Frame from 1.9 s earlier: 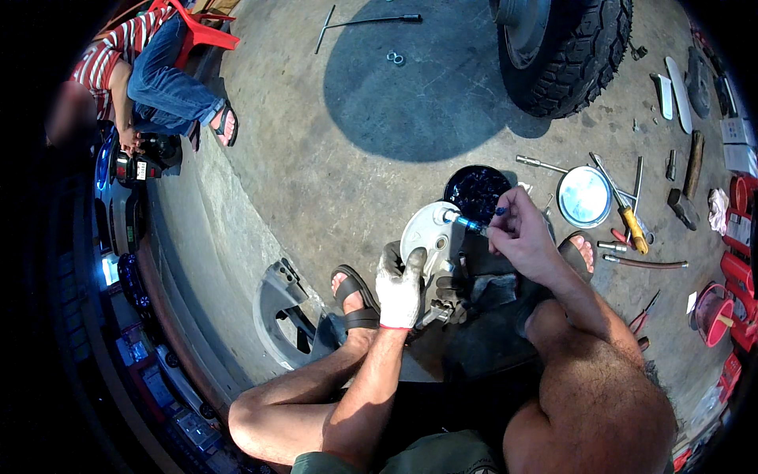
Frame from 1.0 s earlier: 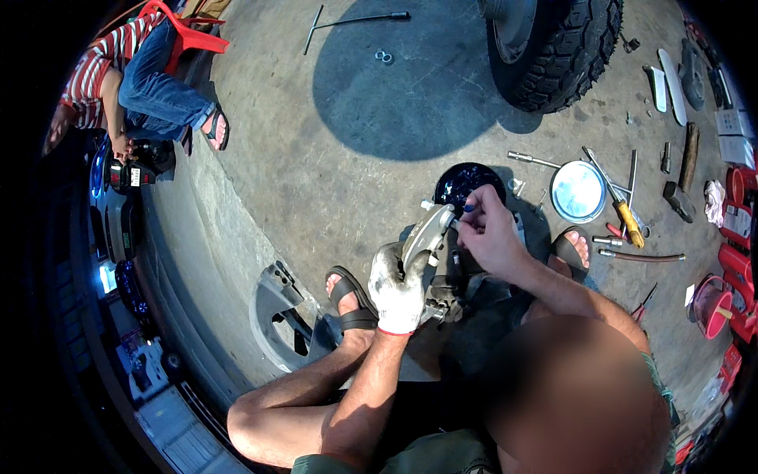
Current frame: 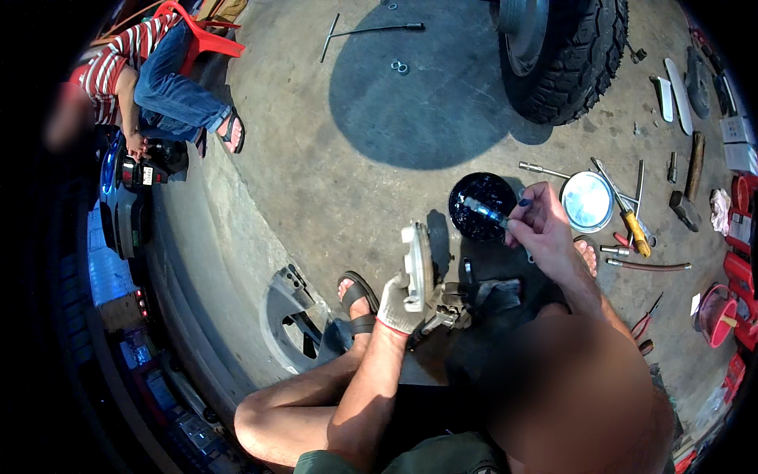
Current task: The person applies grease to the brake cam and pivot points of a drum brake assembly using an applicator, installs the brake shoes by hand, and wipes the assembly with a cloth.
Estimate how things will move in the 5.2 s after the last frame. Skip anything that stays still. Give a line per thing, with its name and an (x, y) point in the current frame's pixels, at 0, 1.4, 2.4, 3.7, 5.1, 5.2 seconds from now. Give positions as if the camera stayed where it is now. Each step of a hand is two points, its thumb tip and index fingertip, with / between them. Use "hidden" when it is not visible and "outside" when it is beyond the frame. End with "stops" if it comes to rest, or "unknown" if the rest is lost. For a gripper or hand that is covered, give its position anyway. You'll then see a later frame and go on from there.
round silver brake backing plate: (418, 263) (438, 274) (439, 272) (397, 246) (408, 220) (412, 222)
greased metal brake cam: (486, 212) (455, 250) (459, 247) (388, 224) (400, 203) (403, 204)
round grease tub lid: (587, 201) (587, 201) (587, 201) (585, 202) (488, 204) (487, 204)
left hand: (406, 260)/(425, 248) (426, 263)/(457, 254) (434, 259)/(461, 258) (386, 257)/(401, 250) (416, 239)/(399, 235) (424, 241)/(407, 236)
right hand: (513, 224)/(524, 203) (472, 250)/(478, 230) (475, 248)/(483, 230) (606, 180)/(605, 156) (491, 242)/(479, 224) (483, 245)/(469, 228)

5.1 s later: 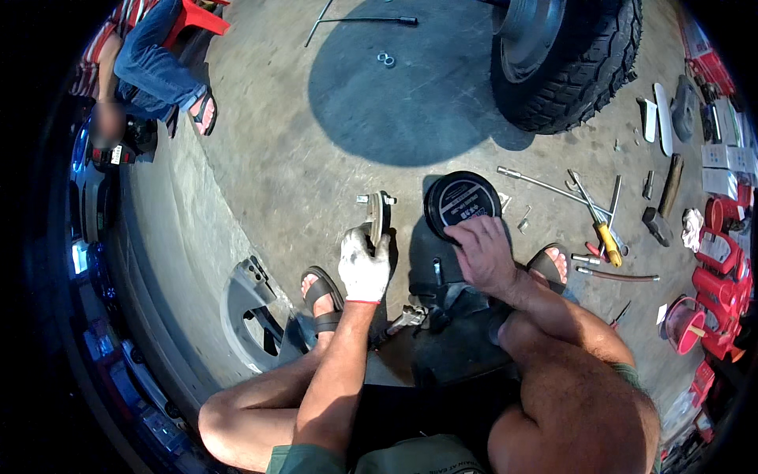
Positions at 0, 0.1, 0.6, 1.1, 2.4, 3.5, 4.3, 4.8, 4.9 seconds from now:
round silver brake backing plate: (378, 218) (382, 220) (391, 222) (394, 221) (388, 221) (403, 229) stops
greased metal brake cam: (370, 199) (373, 200) (389, 206) (391, 203) hidden hidden hidden hidden hidden
black grease tub: (462, 210) (462, 210) (462, 210) (459, 205) (447, 215) (625, 304) (648, 299) stops
round grease tub lid: (463, 206) (460, 206) (456, 207) (460, 201) (457, 218) (638, 312) (661, 309) stops
left hand: (384, 238)/(367, 232) (392, 240)/(374, 234) (404, 243)/(390, 234) (409, 246)/(395, 233) (412, 228)/(403, 210) (533, 246)/(539, 236) (372, 178)/(372, 169) (443, 267)/(434, 247) (458, 286)/(453, 268)
right hand: (463, 245)/(453, 226) (455, 247)/(442, 230) (453, 233)/(446, 191) (437, 230)/(430, 184) (467, 225)/(491, 185) (639, 336)/(656, 335) (651, 341)/(657, 342) (615, 302)/(623, 295) (603, 303)/(613, 295)

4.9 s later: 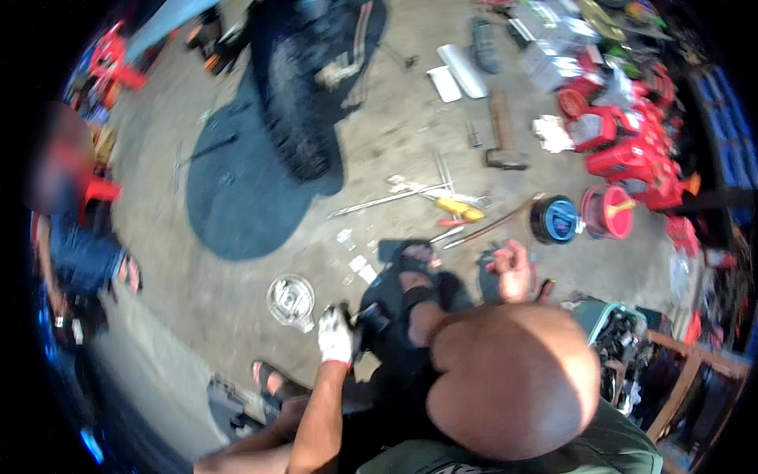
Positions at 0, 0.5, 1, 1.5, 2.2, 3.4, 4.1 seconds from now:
dirty grey work glove: (370, 320) (363, 313) (369, 323) (368, 329) (369, 328) (355, 316) (371, 292)
left hand: (354, 320)/(343, 308) (350, 313)/(343, 307) (356, 329)/(352, 326) (355, 333)/(349, 327) (356, 333)/(350, 328) (339, 307)/(338, 304) (351, 301)/(337, 297)
right hand: (498, 255)/(506, 242) (512, 265)/(516, 254) (544, 141)/(556, 139) (545, 139)/(554, 138) (539, 130)/(547, 128) (498, 138)/(499, 127) (376, 279)/(371, 264)

